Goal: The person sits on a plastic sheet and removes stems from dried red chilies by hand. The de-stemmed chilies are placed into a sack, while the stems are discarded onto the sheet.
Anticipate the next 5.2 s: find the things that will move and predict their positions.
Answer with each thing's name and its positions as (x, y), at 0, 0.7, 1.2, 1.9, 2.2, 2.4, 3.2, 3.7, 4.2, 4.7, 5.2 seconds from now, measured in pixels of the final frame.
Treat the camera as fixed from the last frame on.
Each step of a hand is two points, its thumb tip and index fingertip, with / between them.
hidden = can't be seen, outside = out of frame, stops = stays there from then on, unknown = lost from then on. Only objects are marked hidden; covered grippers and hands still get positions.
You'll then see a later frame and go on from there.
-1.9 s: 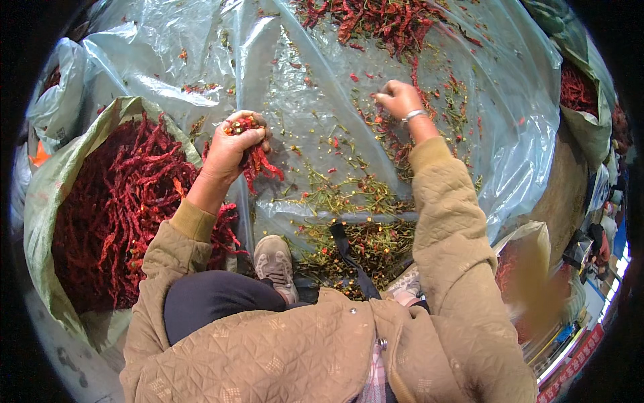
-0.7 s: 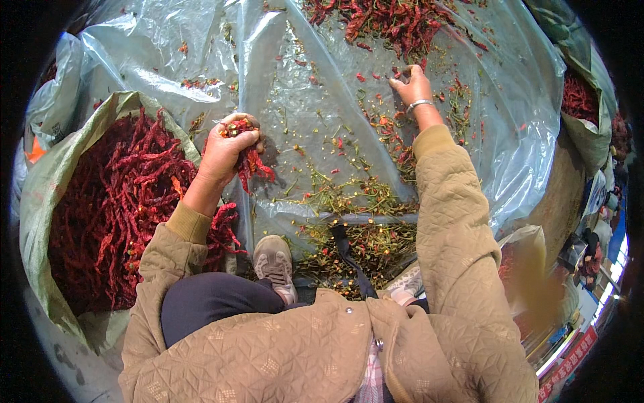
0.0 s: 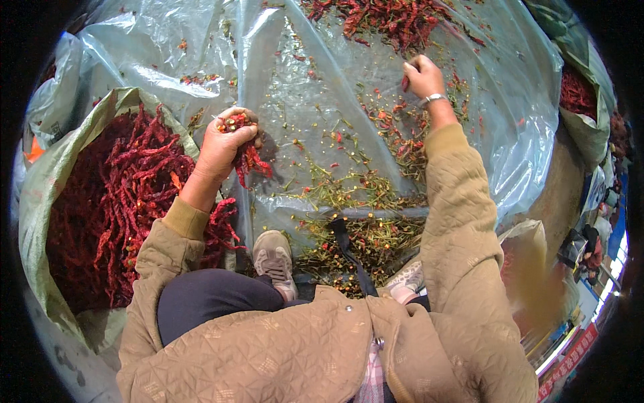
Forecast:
bunch of dried red chilies: (245, 143) (241, 146) (273, 133) (262, 137) hidden hidden hidden hidden hidden hidden hidden
left hand: (256, 128)/(256, 119) (251, 129)/(251, 120) (287, 118)/(287, 108) (277, 130)/(274, 111) (80, 224)/(63, 230) (63, 256)/(53, 252) (127, 169)/(126, 154) (395, 146)/(391, 139) (368, 159)/(362, 153) (330, 135)/(326, 127) (400, 154)/(397, 152)
right hand: (402, 64)/(409, 65) (399, 68)/(407, 69) (451, 113)/(457, 112) (539, 168)/(539, 169) (479, 95)/(476, 90) (467, 91)/(470, 88) (394, 77)/(399, 72) (523, 230)/(524, 223) (410, 143)/(410, 136) (443, 148)/(443, 143) (453, 179)/(437, 159)

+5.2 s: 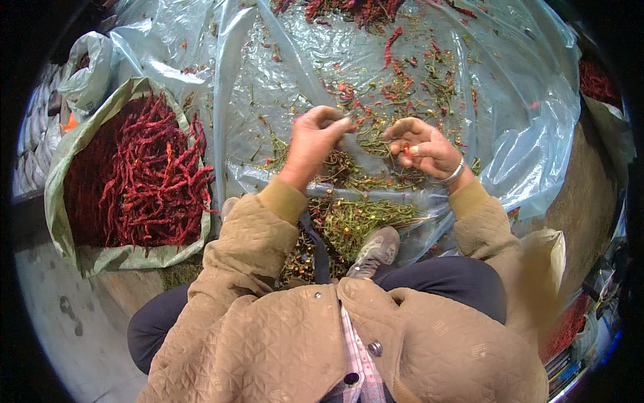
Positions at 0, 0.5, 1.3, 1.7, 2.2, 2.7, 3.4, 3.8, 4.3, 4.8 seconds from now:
bunch of long dried red chilies: hidden hidden hidden hidden hidden (396, 64) (373, 104) (297, 73) (301, 74) (348, 83)
long curved dried red chili: hidden hidden hidden hidden hidden hidden hidden hidden (417, 59) (407, 71)
left hand: (349, 121)/(348, 120) (301, 113)/(296, 111) (411, 99)/(413, 91) (379, 36)/(365, 32) (378, 33)/(369, 27) (398, 71)/(385, 68) (372, 77)/(383, 79) (314, 70)/(316, 74) (318, 73)/(319, 75) (354, 87)/(359, 80)
right hand: (413, 148)/(396, 127) (405, 125)/(402, 125) (414, 96)/(403, 96) (509, 196)/(503, 194) (530, 223)/(534, 216) (449, 60)/(450, 63) (399, 78)/(397, 74) (367, 94)/(361, 75) (380, 95)/(378, 71) (420, 60)/(422, 54)

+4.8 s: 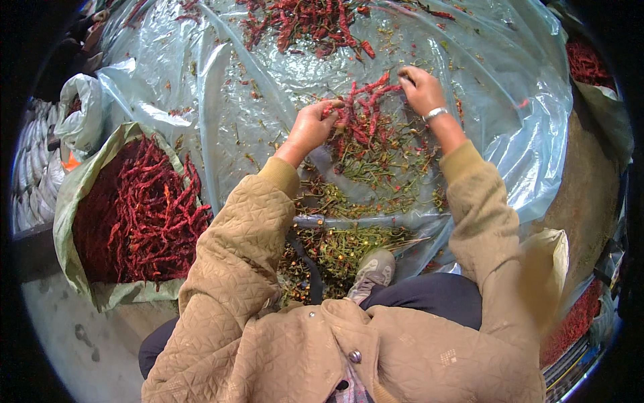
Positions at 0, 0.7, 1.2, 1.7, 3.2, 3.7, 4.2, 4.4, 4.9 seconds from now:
bunch of long dried red chilies: (330, 111) (352, 108) (366, 164) (329, 158) (293, 148) (277, 153) (369, 168) (379, 184) (362, 134)
long curved dried red chili: (385, 91) (385, 91) (385, 91) (388, 93) (277, 129) (258, 135) hidden hidden hidden
left hand: (336, 115)/(341, 107) (382, 110)/(385, 110) (374, 169)/(369, 172) (356, 156)/(353, 159) (309, 133)/(310, 144) (295, 145)/(295, 145) (383, 175)/(378, 170) (396, 197)/(393, 197) (370, 140)/(369, 128)
right hand: (400, 78)/(401, 71) (387, 104)/(383, 104) (372, 158)/(382, 156) (408, 89)/(415, 86) (337, 143)/(343, 140) (374, 112)/(372, 114) (387, 158)/(388, 161) (409, 151)/(415, 150) (456, 209)/(457, 196)

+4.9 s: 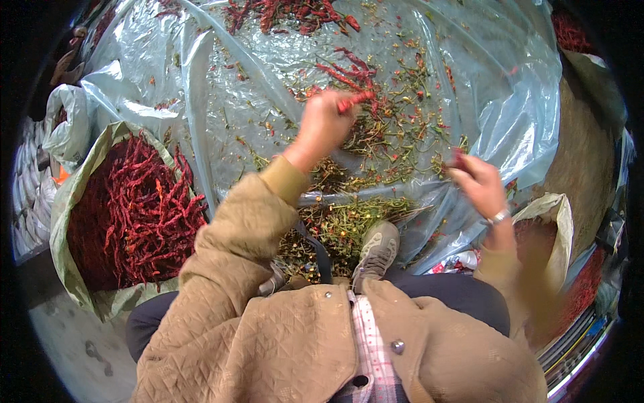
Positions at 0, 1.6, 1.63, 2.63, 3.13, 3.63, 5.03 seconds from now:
bunch of long dried red chilies: (350, 103) (339, 110) (340, 110) (329, 116) (330, 117) (315, 121) (321, 129)
wrinkled dried red chili: (337, 76) (352, 92) (354, 91) (326, 95) (322, 101) (312, 105) hidden
left hand: (359, 109)/(356, 96) (369, 114)/(368, 114) (370, 115)/(370, 116) (360, 118)/(361, 119) (358, 116)/(361, 120) (340, 116)/(343, 123) (349, 140)/(349, 133)
right hand: (456, 171)/(454, 158) (385, 128)/(395, 126) (383, 130)/(396, 129) (368, 142)/(370, 141) (367, 139)/(367, 134) (369, 166)/(369, 162) (350, 131)/(353, 131)

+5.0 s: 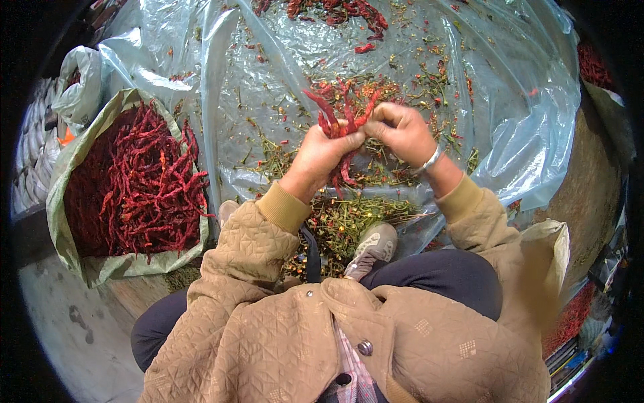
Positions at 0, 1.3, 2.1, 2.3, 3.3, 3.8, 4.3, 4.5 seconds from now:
bunch of long dried red chilies: (339, 121) (336, 121) (305, 97) (297, 95) (330, 51) (344, 69) (341, 81) (339, 86)
left hand: (365, 136)/(366, 129) (360, 122)/(360, 122) (327, 95)/(330, 97) (322, 97)/(324, 95) (354, 53)/(347, 54) (366, 88)/(363, 76) (376, 96)/(370, 85) (373, 103)/(364, 94)
right hand: (368, 127)/(371, 127) (373, 140)/(373, 133) (331, 91)/(332, 91) (359, 43)/(367, 40) (363, 58)/(374, 55) (361, 73)/(358, 66) (399, 68)/(392, 75) (418, 82)/(405, 87)

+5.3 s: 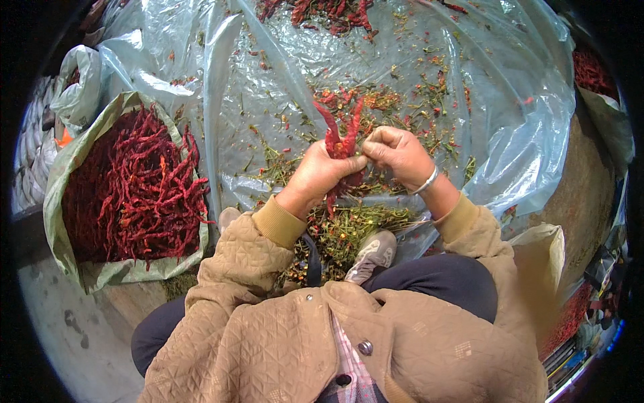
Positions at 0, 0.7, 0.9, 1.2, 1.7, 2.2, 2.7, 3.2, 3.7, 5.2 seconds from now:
bunch of long dried red chilies: (340, 144) (273, 136) (294, 98) (317, 83) (312, 102) (299, 121) (329, 121) (335, 146) (293, 138) (422, 164)
left hand: (365, 159)/(364, 153) (293, 131)/(297, 128) (317, 105)/(313, 99) (324, 94)/(319, 89) (339, 116)/(335, 108) (320, 131)/(315, 127) (353, 131)/(350, 129) (359, 155)/(357, 151) (291, 150)/(282, 131) (434, 194)/(436, 189)
right hand: (366, 147)/(368, 150) (351, 99)/(348, 95) (354, 102)/(356, 96) (391, 85)/(392, 83) (368, 104)/(363, 108) (353, 109)/(360, 105) (393, 133)/(388, 132) (363, 172)/(363, 174) (397, 186)/(395, 187) (522, 264)/(533, 255)

